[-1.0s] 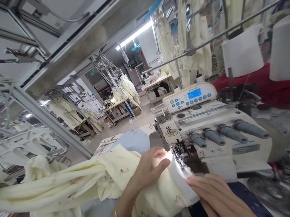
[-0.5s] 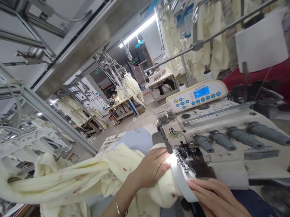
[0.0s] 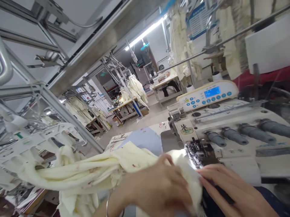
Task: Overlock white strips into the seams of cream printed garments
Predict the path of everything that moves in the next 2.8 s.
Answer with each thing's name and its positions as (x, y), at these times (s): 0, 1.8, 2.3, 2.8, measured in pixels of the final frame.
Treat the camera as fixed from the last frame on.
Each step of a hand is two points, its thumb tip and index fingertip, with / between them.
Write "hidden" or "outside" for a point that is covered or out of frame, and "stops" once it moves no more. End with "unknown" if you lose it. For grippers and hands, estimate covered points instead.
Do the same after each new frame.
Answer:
cream printed garment: (122, 166) (133, 163) (135, 166) (130, 163)
white strip: (192, 175) (199, 172) (206, 195) (197, 176)
left hand: (178, 193)/(180, 203) (206, 184)/(191, 186) (189, 178)/(199, 177) (174, 167)/(182, 167)

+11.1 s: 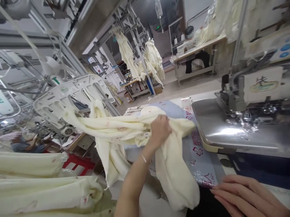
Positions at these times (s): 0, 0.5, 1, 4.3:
cream printed garment: (140, 131) (146, 126) (147, 130) (171, 123)
left hand: (167, 120)/(168, 121) (186, 156)/(187, 147) (178, 136)/(185, 142) (256, 129)/(253, 136)

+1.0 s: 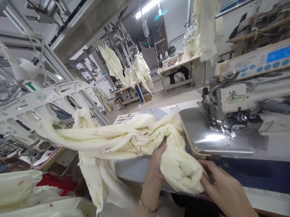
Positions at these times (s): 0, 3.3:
cream printed garment: (138, 140) (163, 133)
left hand: (169, 145)/(176, 151) (236, 137)/(234, 143)
right hand: (201, 169)/(198, 163) (279, 185)/(249, 164)

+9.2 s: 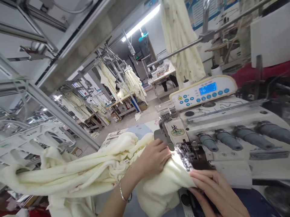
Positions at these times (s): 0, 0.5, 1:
white strip: (182, 165) (195, 192) (184, 172)
left hand: (173, 160)/(173, 162) (178, 200)/(187, 183) (173, 172)/(179, 163)

